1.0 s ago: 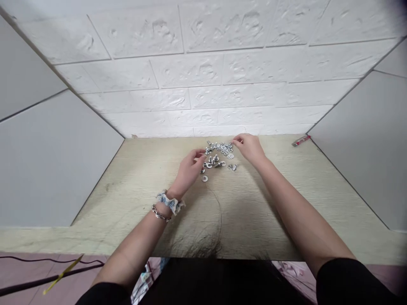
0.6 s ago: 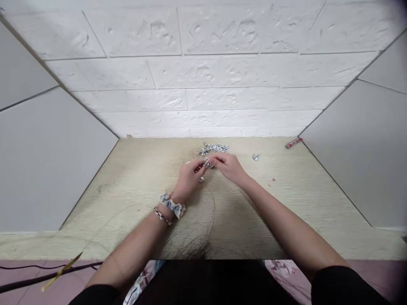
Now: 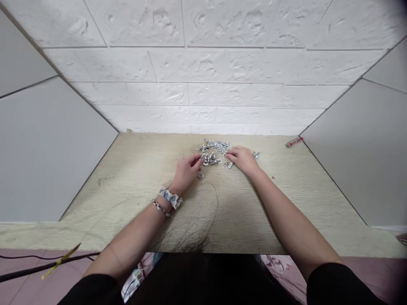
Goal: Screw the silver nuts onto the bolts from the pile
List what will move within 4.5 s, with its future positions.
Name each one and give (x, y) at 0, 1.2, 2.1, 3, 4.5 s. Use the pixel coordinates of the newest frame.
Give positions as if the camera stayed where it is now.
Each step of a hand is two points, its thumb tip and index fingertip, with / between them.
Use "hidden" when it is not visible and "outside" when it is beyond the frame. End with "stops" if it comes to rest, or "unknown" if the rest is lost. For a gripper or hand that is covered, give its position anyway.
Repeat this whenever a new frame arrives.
silver nut: hidden hidden (223, 149) (206, 161) (210, 162)
left hand: (205, 159)/(205, 157) (206, 162)/(207, 157) (209, 165)/(209, 168) (208, 163)/(206, 169) (210, 163)/(207, 171)
right hand: (227, 154)/(226, 156) (229, 151)/(228, 152) (223, 152)/(219, 148) (212, 165)/(201, 157) (210, 165)/(204, 164)

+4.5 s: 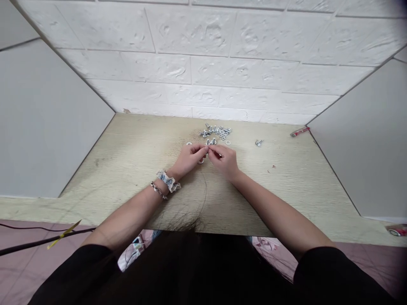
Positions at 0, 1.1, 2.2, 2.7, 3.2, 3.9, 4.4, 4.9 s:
left hand: (209, 148)/(206, 156) (208, 154)/(213, 147) (208, 156)/(207, 159) (208, 154)/(206, 159) (206, 153)/(210, 153) stops
right hand: (209, 150)/(203, 149) (210, 150)/(212, 155) (207, 153)/(200, 147) (206, 152)/(198, 145) (205, 152)/(207, 149) (205, 151)/(204, 147) (207, 154)/(195, 149) (208, 149)/(200, 143)

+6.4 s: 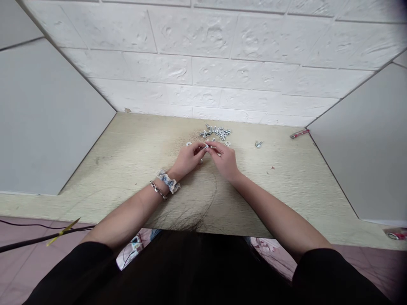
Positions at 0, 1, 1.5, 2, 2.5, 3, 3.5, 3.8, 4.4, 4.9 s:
right hand: (207, 149)/(203, 143) (207, 150)/(203, 148) (206, 149)/(205, 149) (211, 146)/(212, 155) (210, 151)/(206, 145) (208, 148)/(206, 147) (213, 144)/(217, 158) (210, 147)/(208, 140) (208, 148)/(206, 149) (208, 146)/(213, 156)

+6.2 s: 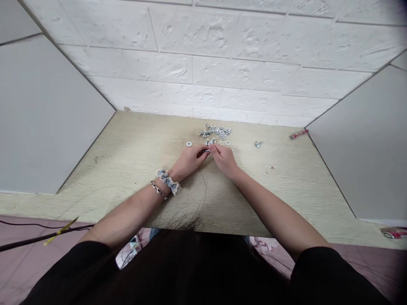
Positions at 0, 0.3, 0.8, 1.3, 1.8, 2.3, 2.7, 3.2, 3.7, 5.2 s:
right hand: (209, 146)/(214, 157) (210, 146)/(211, 155) (208, 150)/(204, 144) (207, 147)/(213, 155) (209, 147)/(209, 146) (208, 148)/(204, 146) (207, 147)/(211, 154) (208, 146)/(216, 159) (209, 151)/(209, 148) (208, 153)/(208, 150)

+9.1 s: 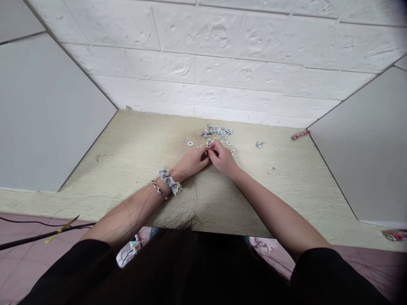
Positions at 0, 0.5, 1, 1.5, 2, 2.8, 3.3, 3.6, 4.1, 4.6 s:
left hand: (210, 158)/(210, 158) (210, 158)/(210, 159) (210, 158)/(209, 159) (209, 158)/(209, 159) (210, 158)/(209, 159) (210, 158)/(209, 159) (209, 158)/(209, 159) (209, 159)/(209, 159) (209, 157)/(209, 159) (207, 152)/(207, 150)

